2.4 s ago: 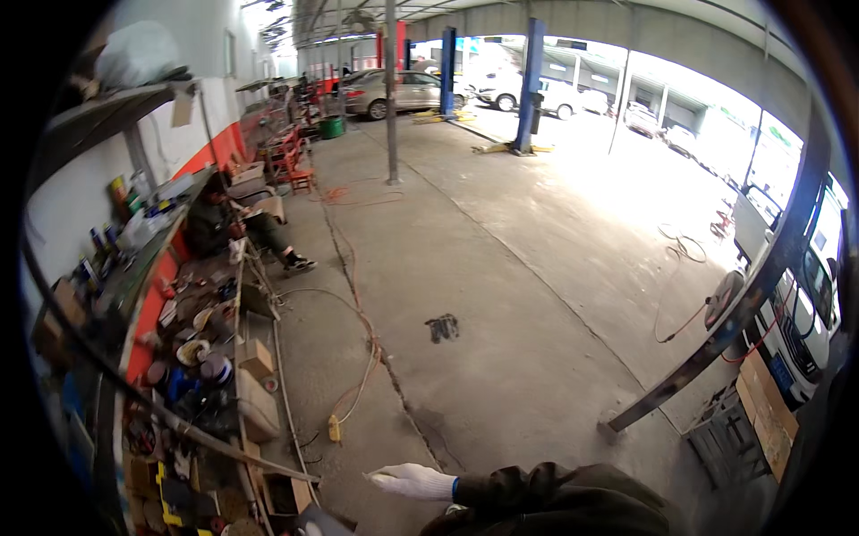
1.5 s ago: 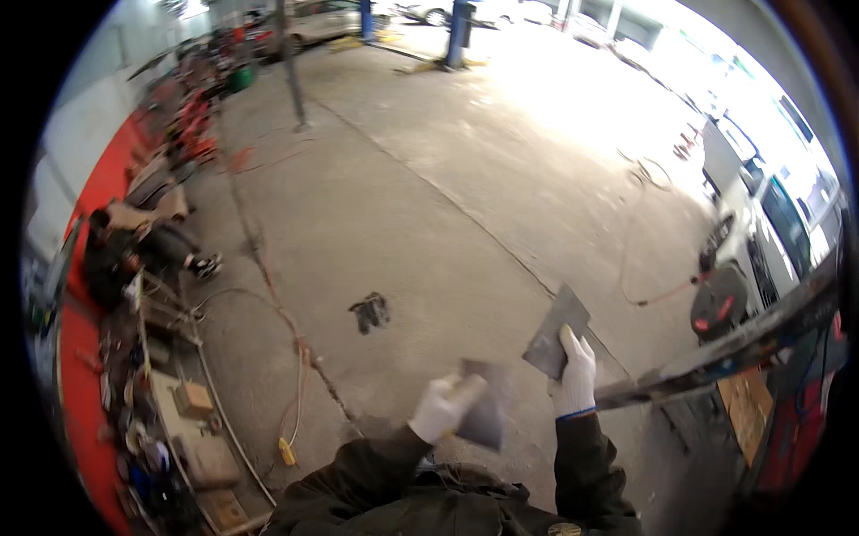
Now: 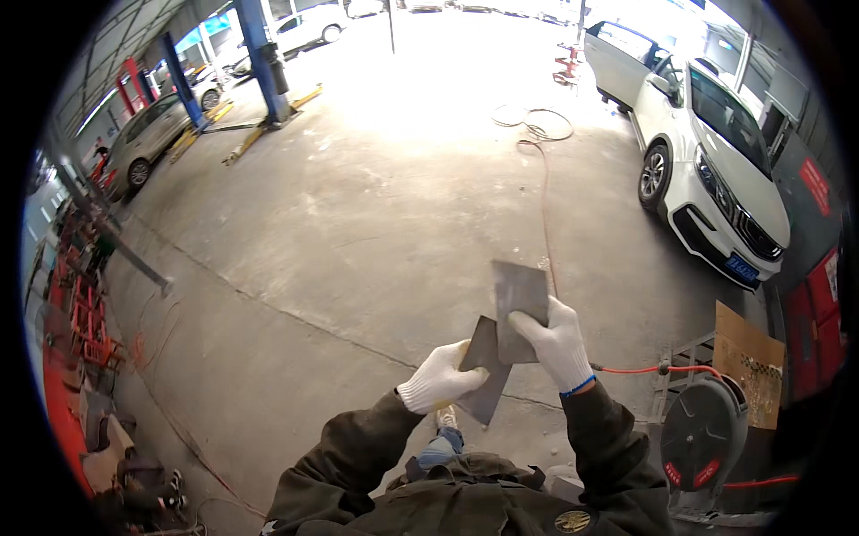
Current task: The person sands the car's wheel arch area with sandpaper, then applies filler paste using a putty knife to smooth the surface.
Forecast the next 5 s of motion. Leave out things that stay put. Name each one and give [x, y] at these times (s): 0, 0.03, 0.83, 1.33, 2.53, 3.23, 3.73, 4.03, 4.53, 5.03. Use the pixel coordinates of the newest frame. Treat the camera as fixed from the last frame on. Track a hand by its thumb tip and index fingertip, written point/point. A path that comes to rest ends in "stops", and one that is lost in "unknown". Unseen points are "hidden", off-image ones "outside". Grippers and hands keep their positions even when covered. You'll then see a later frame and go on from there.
dark metal putty scraper: [483, 373] [484, 360] [469, 187] [454, 130] [462, 79] [479, 61] [478, 40] [472, 39] [470, 33] [472, 30]
gray metal putty scraper: [521, 311] [515, 300] [469, 146] [441, 111] [482, 77] [486, 51] [486, 36] [481, 35] [474, 27] [477, 24]
left hand: [491, 366]/[497, 348] [490, 354]/[497, 337] [475, 178]/[466, 182] [453, 115]/[458, 128] [465, 75]/[463, 80] [481, 58]/[482, 61] [478, 36]/[482, 42] [474, 38]/[475, 41] [474, 32]/[473, 35] [473, 29]/[475, 31]
right hand: [517, 315]/[514, 308] [517, 302]/[514, 296] [466, 152]/[464, 157] [445, 111]/[444, 115] [482, 76]/[479, 78] [484, 50]/[485, 53] [486, 34]/[486, 36] [481, 34]/[482, 36] [475, 26]/[476, 29] [477, 23]/[478, 26]

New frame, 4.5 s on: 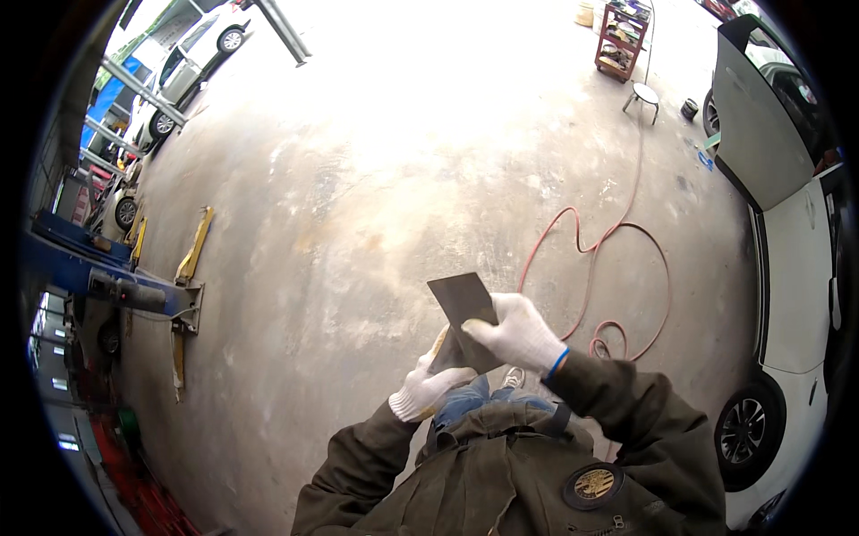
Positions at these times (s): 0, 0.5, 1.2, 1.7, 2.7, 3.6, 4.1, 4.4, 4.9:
dark metal putty scraper: [451, 352] [443, 196] [522, 113] [595, 79] [659, 83] [747, 196] [788, 240] [795, 265] [786, 257]
gray metal putty scraper: [468, 319] [460, 154] [585, 169] [698, 192] [725, 184] [715, 368] [729, 418] [731, 425] [751, 429]
left hand: [471, 377]/[464, 328] [450, 212]/[459, 189] [509, 120]/[520, 116] [584, 71]/[580, 80] [648, 74]/[650, 77] [744, 178]/[747, 182] [788, 227]/[793, 230] [798, 254]/[801, 257] [788, 243]/[789, 245]
right hand: [471, 318]/[475, 313] [460, 153]/[469, 164] [582, 161]/[581, 169] [701, 190]/[702, 194] [728, 182]/[730, 191] [721, 371]/[714, 379] [733, 419]/[726, 426] [736, 428]/[728, 434] [756, 430]/[749, 436]

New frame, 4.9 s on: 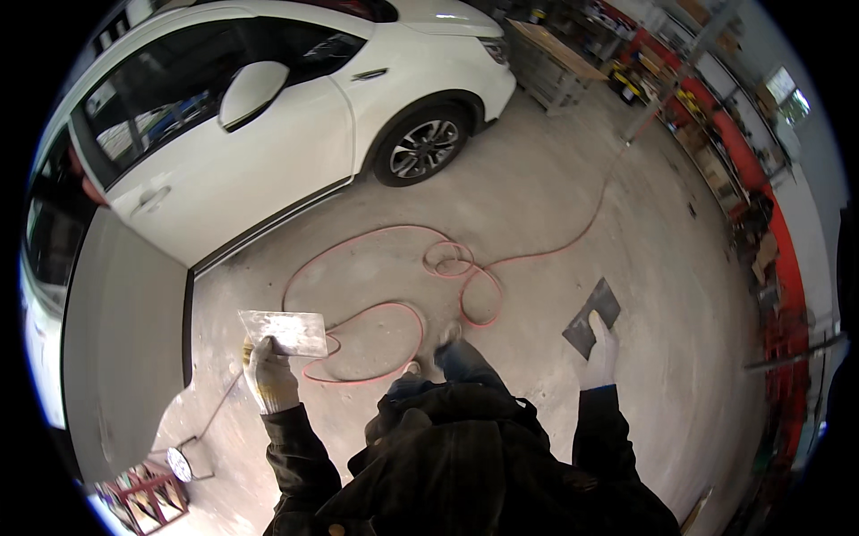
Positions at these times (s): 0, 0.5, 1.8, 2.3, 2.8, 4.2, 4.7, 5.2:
dark metal putty scraper: [285, 334] [426, 417] outside outside hidden hidden hidden hidden
gray metal putty scraper: [591, 319] [476, 417] outside outside hidden hidden hidden hidden
left hand: [264, 344]/[260, 332] [422, 422]/[406, 404] outside outside unknown
right hand: [595, 315]/[590, 307] [477, 422]/[466, 418] outside outside unknown

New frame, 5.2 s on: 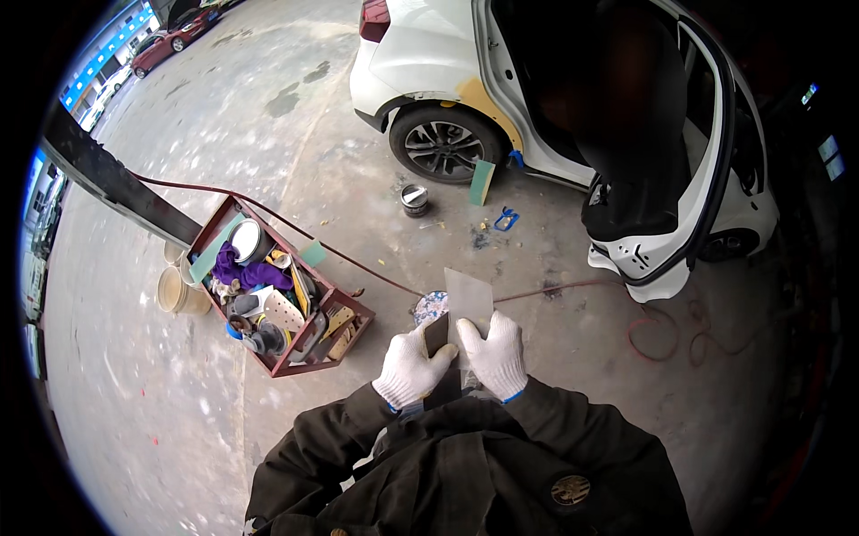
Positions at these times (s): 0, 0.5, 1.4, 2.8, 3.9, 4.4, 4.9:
dark metal putty scraper: [439, 356] [443, 380] [453, 349] [524, 352] [464, 195] [477, 187] [447, 210]
gray metal putty scraper: [470, 316] [454, 309] [506, 312] [553, 323] [511, 217] [497, 223] [495, 229]
long green plastic spreader: [481, 182] [481, 182] [481, 182] [481, 182] [481, 182] [485, 180] [467, 203]
left hand: [452, 348]/[445, 331] [452, 350]/[446, 348] [458, 376]/[461, 359] [524, 340]/[534, 331] [465, 181]/[465, 174] [480, 174]/[478, 165] [458, 202]/[452, 201]
right hand: [462, 322]/[474, 330] [456, 322]/[469, 320] [500, 315]/[497, 306] [553, 325]/[543, 322] [514, 214]/[511, 214] [501, 220]/[498, 219] [502, 223]/[498, 222]

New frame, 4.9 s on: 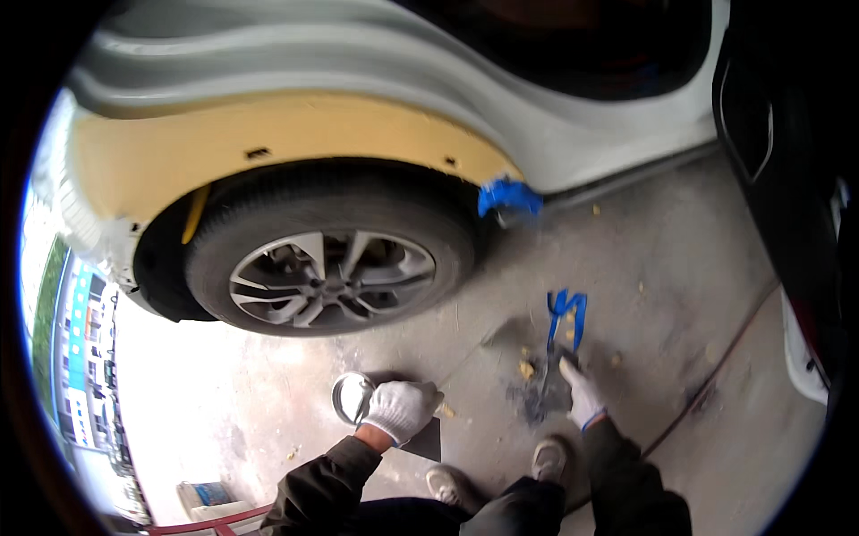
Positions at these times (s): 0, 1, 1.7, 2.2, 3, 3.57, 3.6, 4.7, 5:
dark metal putty scraper: [420, 437] [395, 456] [404, 465] [397, 464] [425, 418] [456, 465] [456, 466] [457, 478] [455, 475]
gray metal putty scraper: [558, 381] [520, 359] [481, 378] [429, 439] [482, 411] [520, 404] [514, 408] [484, 430] [488, 428]
long green plastic spreader: [463, 364] [453, 386] [441, 393] [461, 387] [475, 386] [494, 405] [490, 407] [510, 395] [514, 389]
left hand: [437, 397]/[424, 397] [414, 423]/[390, 435] [415, 430]/[405, 433] [416, 435]/[409, 431] [433, 378]/[415, 334] [465, 424]/[459, 413] [466, 425]/[460, 413] [473, 430]/[468, 419] [475, 430]/[469, 425]
right hand: [566, 359]/[556, 352] [514, 348]/[517, 350] [467, 372]/[466, 372] [427, 415]/[429, 410] [489, 417]/[505, 408] [523, 387]/[523, 384] [516, 390]/[515, 386] [479, 419]/[475, 407] [484, 409]/[482, 400]

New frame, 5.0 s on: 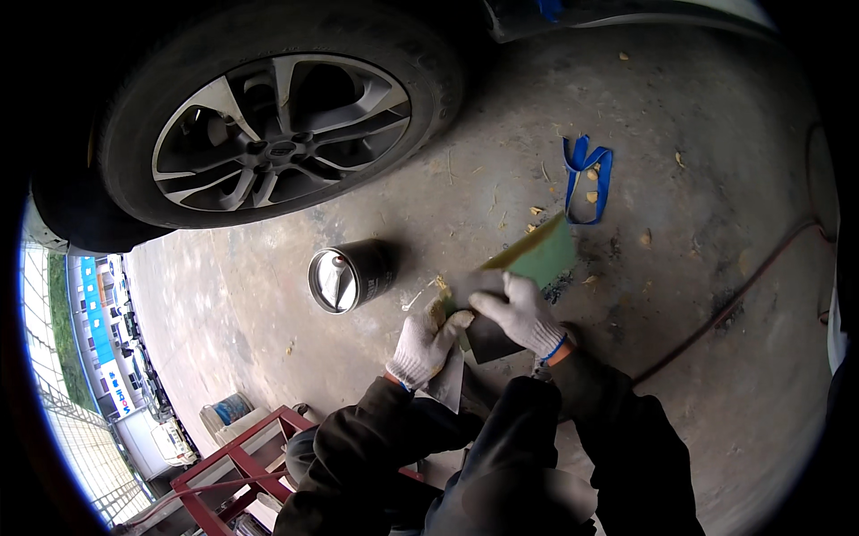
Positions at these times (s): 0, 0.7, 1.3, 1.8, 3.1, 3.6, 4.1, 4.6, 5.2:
dark metal putty scraper: [446, 379] [445, 378] [442, 377] [436, 379] [448, 372] [458, 361] [483, 353] [486, 358] [482, 360]
gray metal putty scraper: [486, 316] [515, 289] [546, 258] [501, 294] [540, 269] [585, 248] [564, 302] [533, 352] [534, 341]
long green plastic spreader: [519, 264] [483, 286] [486, 277] [486, 272] [490, 297] [513, 289] [514, 293] hidden hidden
left hand: [469, 320]/[463, 311] [451, 316]/[440, 297] [444, 318]/[442, 302] [444, 318]/[444, 301] [458, 315]/[460, 295] [460, 312]/[462, 297] [487, 310]/[504, 289] [502, 324]/[501, 309] [501, 328]/[496, 320]
right hand: [481, 291]/[479, 278] [506, 264]/[501, 263] [538, 238]/[539, 230] [501, 267]/[497, 257] [533, 252]/[528, 248] [586, 231]/[578, 226] [575, 280]/[558, 270] [557, 318]/[524, 319] [550, 312]/[529, 299]

